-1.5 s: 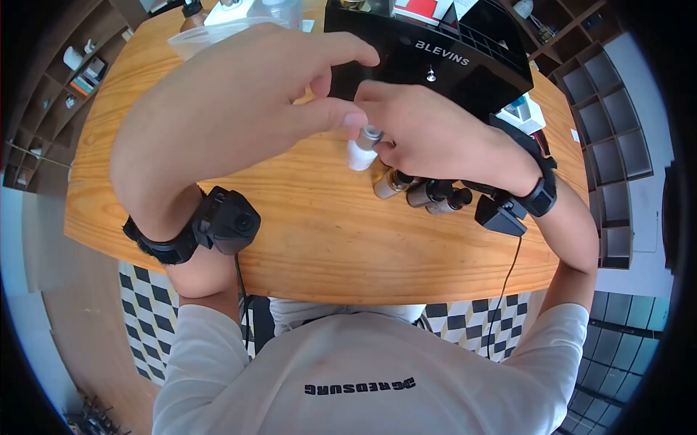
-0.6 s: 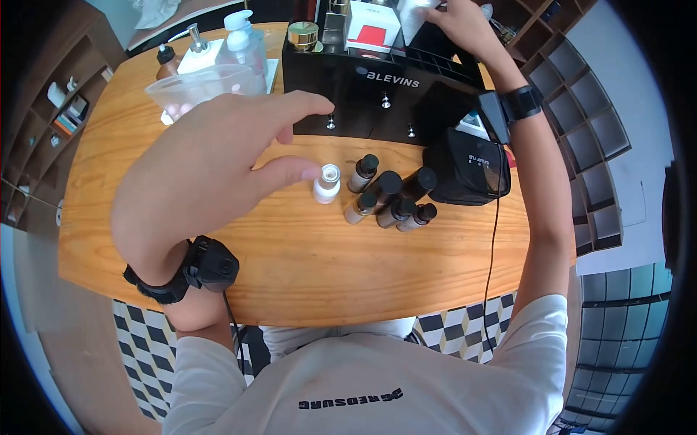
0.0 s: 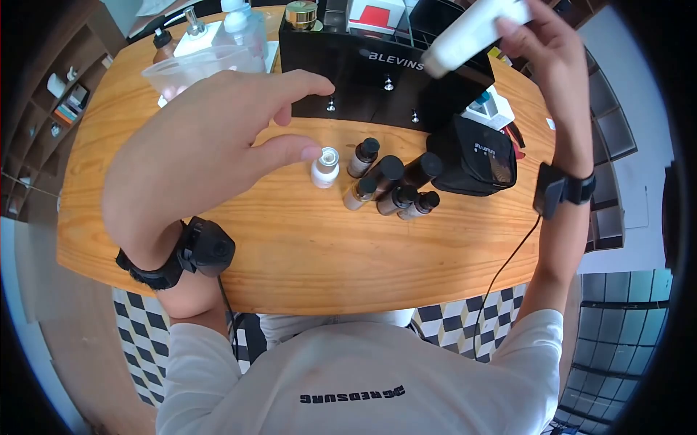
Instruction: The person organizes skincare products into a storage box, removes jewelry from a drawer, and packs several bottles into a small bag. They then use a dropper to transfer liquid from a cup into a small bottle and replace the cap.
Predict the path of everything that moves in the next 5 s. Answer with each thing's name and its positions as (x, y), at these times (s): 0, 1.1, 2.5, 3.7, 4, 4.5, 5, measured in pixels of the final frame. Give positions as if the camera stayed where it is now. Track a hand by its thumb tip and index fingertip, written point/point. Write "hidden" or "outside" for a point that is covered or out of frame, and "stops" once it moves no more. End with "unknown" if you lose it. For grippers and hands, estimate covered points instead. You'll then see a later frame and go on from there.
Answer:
white cosmetic tube: (470, 35) (396, 133) stops
white SK-II tube: hidden outside (429, 141) (424, 135) stops
left hand: (303, 146)/(323, 86) (305, 154)/(322, 89) (337, 172)/(351, 112) (327, 39)/(290, 50) (283, 42)/(312, 13) (263, 61)/(287, 30) (216, 67)/(244, 25)
right hand: (498, 21)/(492, 10) outside (432, 133)/(439, 129) (545, 81)/(534, 82) (505, 82)/(492, 79) (377, 8)/outside (367, 21)/outside

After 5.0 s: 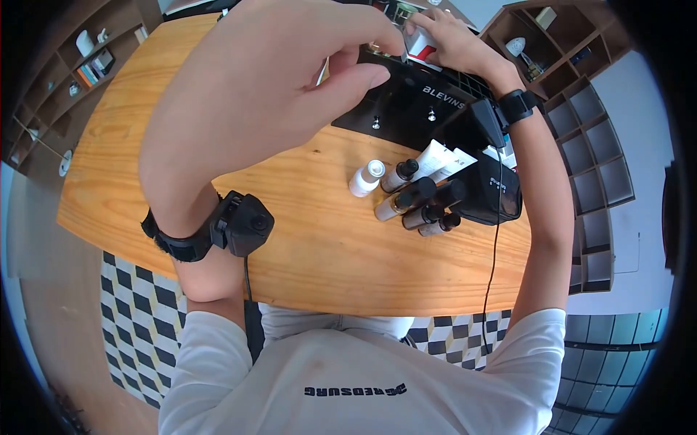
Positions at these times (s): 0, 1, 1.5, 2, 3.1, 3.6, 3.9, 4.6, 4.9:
white box with red label: (423, 45) (300, 178) (315, 182) (315, 182) (315, 182) (315, 182) (325, 185) (333, 221) (322, 215)
round jar with gold lid: (378, 41) (378, 41) (377, 37) (376, 34) (345, 144) stops
black box with copper pattern: hidden hidden hidden hidden hidden hidden (411, 56) (343, 92) (306, 170)
left hand: (364, 73)/(392, 50) (286, 48)/(305, 4) (308, 71)/(324, 30) (316, 93)/(334, 57) (326, 119)/(356, 92) (327, 118)/(325, 102) (326, 202)/(334, 156) (323, 257)/(346, 198) (320, 217)/(324, 160)
right hand: (424, 57)/(413, 32) (311, 193)/(289, 163) (361, 20)/outside (370, 47)/(376, 49) (346, 148)/(338, 141) (419, 36)/(407, 34) (430, 74)/(405, 58) (336, 82)/(330, 64) (298, 152)/(292, 152)

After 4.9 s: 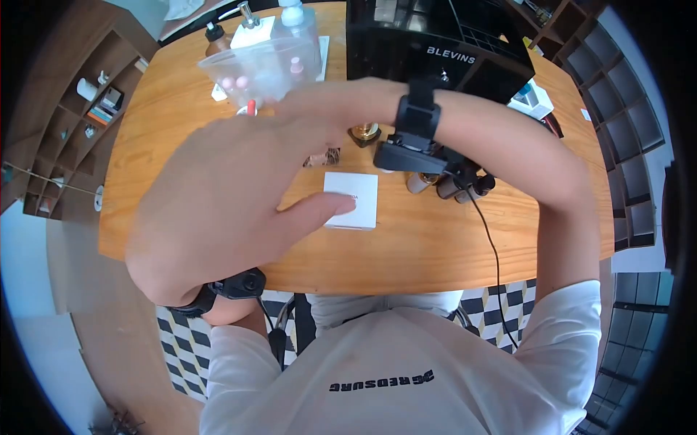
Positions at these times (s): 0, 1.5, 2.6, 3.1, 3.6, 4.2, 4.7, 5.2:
black box with copper pattern: (321, 157) (339, 163) stops
gold dropper bottle: hidden (418, 5) (407, 119) stops
square glass bottle with gold cap: hidden hidden outside outside outside (397, 27) (395, 195) (388, 201)
left hand: (331, 205)/(325, 146) (316, 131)/(329, 73) (319, 135)/(334, 73) (312, 132)/(326, 66) (314, 134)/(324, 67) (316, 132)/(335, 71) (338, 144)/(352, 89) (329, 135)/(341, 75)
right hand: (312, 141)/(307, 141) outside outside outside outside (421, 19)/outside (408, 199)/(368, 168) (395, 217)/(363, 176)

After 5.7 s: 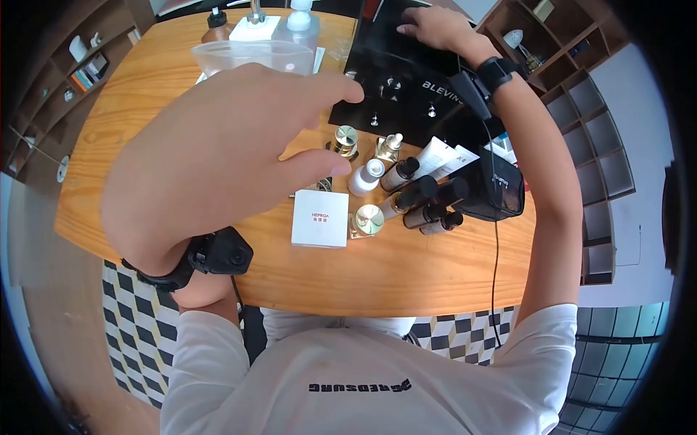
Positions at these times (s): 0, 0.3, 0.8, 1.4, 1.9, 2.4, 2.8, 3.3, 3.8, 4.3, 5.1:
white SK-II tube: (458, 159) (458, 159) (458, 159) (458, 159) (458, 159) (458, 159) (458, 159) (458, 159) (458, 159) (458, 159) (448, 172)
small dark bottle with gold top: hidden hidden (477, 212) (460, 213) stops
amber bottle with black cap: (370, 10) (370, 10) (370, 10) (370, 10) (405, 46) (462, 128) (397, 246) (403, 238) stops
right hand: (403, 25)/(413, 20) (423, 29)/(430, 22) (480, 218)/(482, 202) (500, 110)/(499, 100) outside (490, 124)/(486, 107) (424, 253)/(423, 244) (462, 117)/(450, 112) (419, 112)/(440, 125) (421, 128)/(446, 143) (441, 159)/(438, 140)

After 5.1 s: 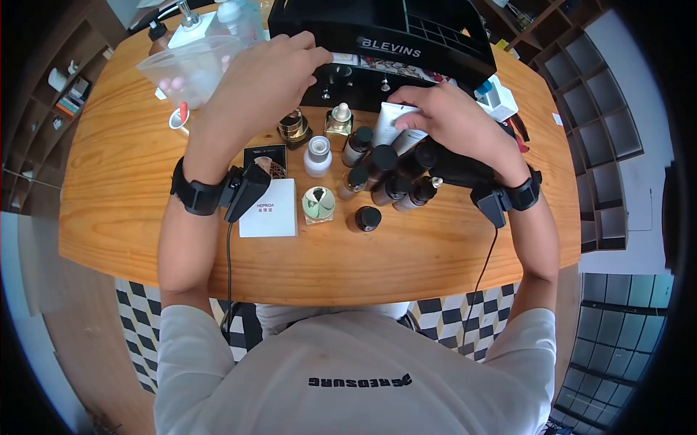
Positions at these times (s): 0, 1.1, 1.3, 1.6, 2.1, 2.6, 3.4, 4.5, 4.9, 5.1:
white cosmetic tube: (390, 123) (403, 137) (404, 135) stops
white SK-II tube: (411, 138) (431, 144) (433, 145) (437, 147) (433, 131) stops
black organizer drawer: (384, 83) (387, 94) (388, 100) stops
yellow hair clip: hidden (339, 61) (339, 61) (339, 61) (339, 61) (339, 61) (335, 62) (333, 68) (314, 63) (283, 112)
left hand: (306, 76)/(322, 57) (293, 76)/(323, 67) (290, 77)/(319, 71) (294, 78)/(314, 76) (315, 73)/(318, 55) (314, 86)/(310, 71) (331, 69)/(311, 60) (326, 68)/(323, 58) (309, 59)/(307, 49) (277, 111)/(279, 97)
right hand: (399, 124)/(394, 102) (418, 135)/(401, 117) (419, 134)/(406, 116) (422, 139)/(412, 120) (417, 73)/(411, 66) (428, 85)/(410, 76) (410, 84)/(408, 74) (429, 88)/(434, 88) (431, 85)/(436, 84) (431, 83)/(436, 82)

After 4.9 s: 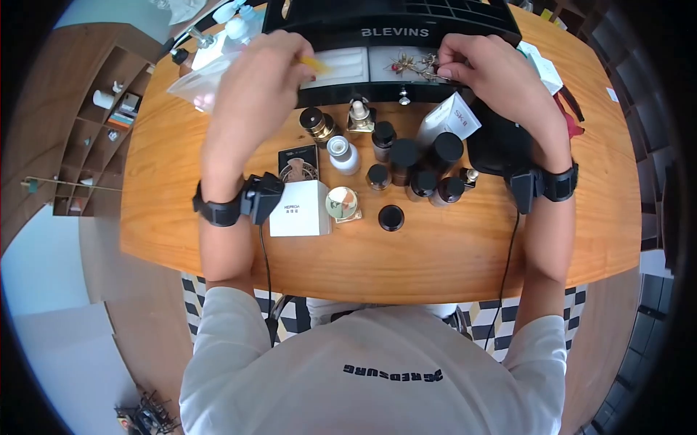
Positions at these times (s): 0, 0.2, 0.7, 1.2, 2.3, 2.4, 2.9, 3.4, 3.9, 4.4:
black organizer drawer: (404, 94) (404, 94) (404, 94) (404, 94) (404, 94) (404, 94) (404, 94) (404, 94) (397, 74) (399, 58)
yellow hair clip: (314, 65) (288, 120) (327, 157) (319, 169) stops
branch-shaped brooch with red bead: (415, 66) (415, 66) (415, 66) (415, 66) (278, 127) (281, 127) (293, 129) stops
round red jeweled brooch: hidden hidden hidden hidden hidden hidden (502, 127) (489, 122) (484, 113) hidden
left hand: (305, 64)/(301, 54) (277, 122)/(276, 108) (309, 151)/(311, 143) (307, 122)/(321, 102) (260, 131)/(259, 131) (263, 130)/(263, 131) (274, 134)/(283, 126) (280, 127)/(274, 126) (309, 97)/(309, 90) (313, 90)/(334, 75)
right hand: (447, 65)/(453, 63) (446, 63)/(452, 61) (440, 63)/(449, 62) (446, 58)/(456, 57) (422, 69)/(433, 64) (424, 69)/(436, 62) (513, 110)/(509, 105) (497, 128)/(493, 115) (491, 109)/(489, 99) (474, 106)/(457, 96)

